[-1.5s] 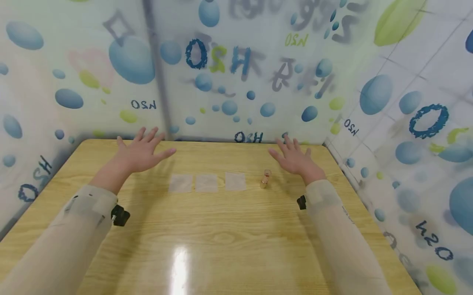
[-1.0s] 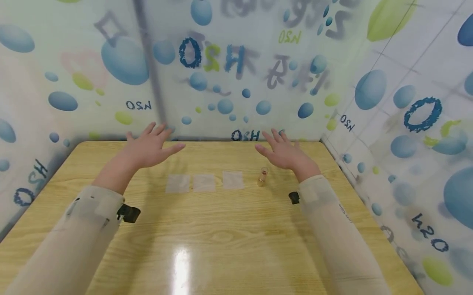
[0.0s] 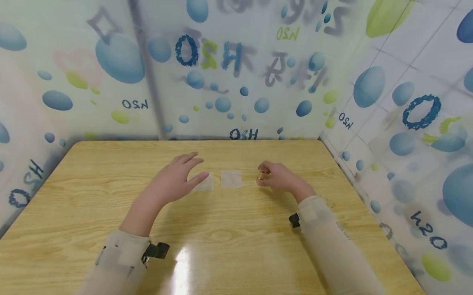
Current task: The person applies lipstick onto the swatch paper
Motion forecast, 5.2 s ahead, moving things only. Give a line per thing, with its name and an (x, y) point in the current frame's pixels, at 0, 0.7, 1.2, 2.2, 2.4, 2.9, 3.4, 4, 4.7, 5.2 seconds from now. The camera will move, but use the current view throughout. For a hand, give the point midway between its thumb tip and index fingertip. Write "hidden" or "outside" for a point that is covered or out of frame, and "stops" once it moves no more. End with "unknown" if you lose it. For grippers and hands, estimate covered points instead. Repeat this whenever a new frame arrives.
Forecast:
rose-gold lipstick tube: (261, 176) (253, 172) (238, 179) (228, 190) (226, 189) (227, 190) (228, 192) (232, 194) (233, 192) (235, 188)
clear lipstick cap: (262, 170) (251, 169) (223, 176) (210, 190) (208, 190) (210, 190) (211, 194) (214, 196) (207, 194) (204, 193)
left hand: (201, 167) (208, 171) (226, 175) (213, 190) (211, 190) (212, 192) (212, 195) (216, 197) (210, 197) (203, 194)
right hand: (254, 176) (246, 177) (222, 178) (216, 192) (213, 192) (215, 192) (217, 193) (220, 196) (223, 194) (229, 189)

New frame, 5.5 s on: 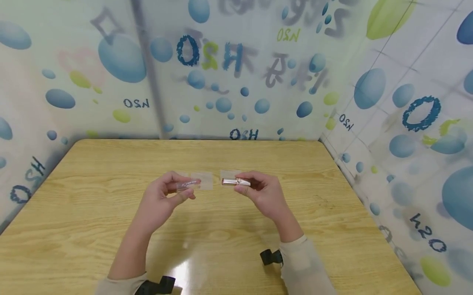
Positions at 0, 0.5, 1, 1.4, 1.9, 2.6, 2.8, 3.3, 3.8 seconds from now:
rose-gold lipstick tube: (236, 182) (245, 173) (246, 173) (245, 174) (245, 174) (246, 174) (245, 175) (239, 177) (233, 177)
clear lipstick cap: (188, 184) (171, 178) (145, 176) (143, 176) (145, 180) stops
left hand: (189, 186) (170, 178) (148, 174) (146, 175) (148, 180) (146, 182) (145, 181) (157, 161) (205, 172)
right hand: (231, 183) (239, 174) (241, 175) (240, 175) (240, 175) (240, 176) (241, 176) (234, 179) (228, 178)

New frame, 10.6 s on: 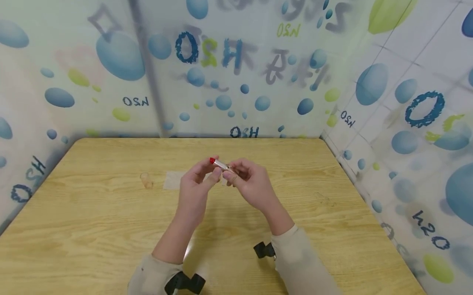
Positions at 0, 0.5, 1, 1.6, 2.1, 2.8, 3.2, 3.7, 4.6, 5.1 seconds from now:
rose-gold lipstick tube: (224, 166) (237, 158) (245, 164) (239, 162) (232, 161) (231, 161) (230, 161) (230, 163) stops
left hand: (215, 163) (215, 166) (220, 174) stops
right hand: (221, 172) (232, 161) (239, 164) (231, 163) (226, 164) (224, 164) (222, 166) (223, 167) (224, 168) (229, 169)

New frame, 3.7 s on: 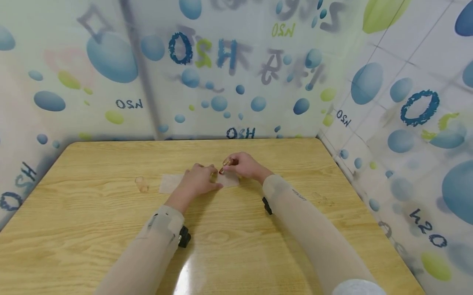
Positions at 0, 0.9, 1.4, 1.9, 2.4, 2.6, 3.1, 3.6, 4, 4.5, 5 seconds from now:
rose-gold lipstick tube: (227, 165) (227, 165) (229, 167) (231, 166) (232, 168) (232, 168) (235, 170) (238, 172) (241, 175) (244, 176) (249, 171)
right hand: (220, 168) (221, 170) (226, 171) (225, 171) (229, 172) (231, 172) (232, 174) (235, 177) (239, 178) (241, 180) (243, 174)

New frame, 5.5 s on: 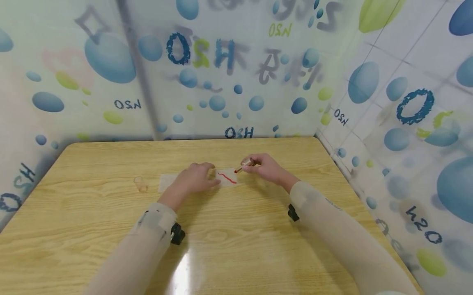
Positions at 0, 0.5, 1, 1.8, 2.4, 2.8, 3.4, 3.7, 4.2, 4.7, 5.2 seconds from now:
rose-gold lipstick tube: (244, 165) (232, 158) (214, 158) (204, 164) (198, 166) (197, 166) (196, 167) (196, 167) (198, 168) (201, 169) (204, 170)
left hand: (212, 174) (193, 173) (184, 181) stops
right hand: (238, 167) (225, 160) (210, 163) (197, 167) (191, 171) (192, 171) (190, 172) (191, 172) (194, 173) (197, 174) (199, 175)

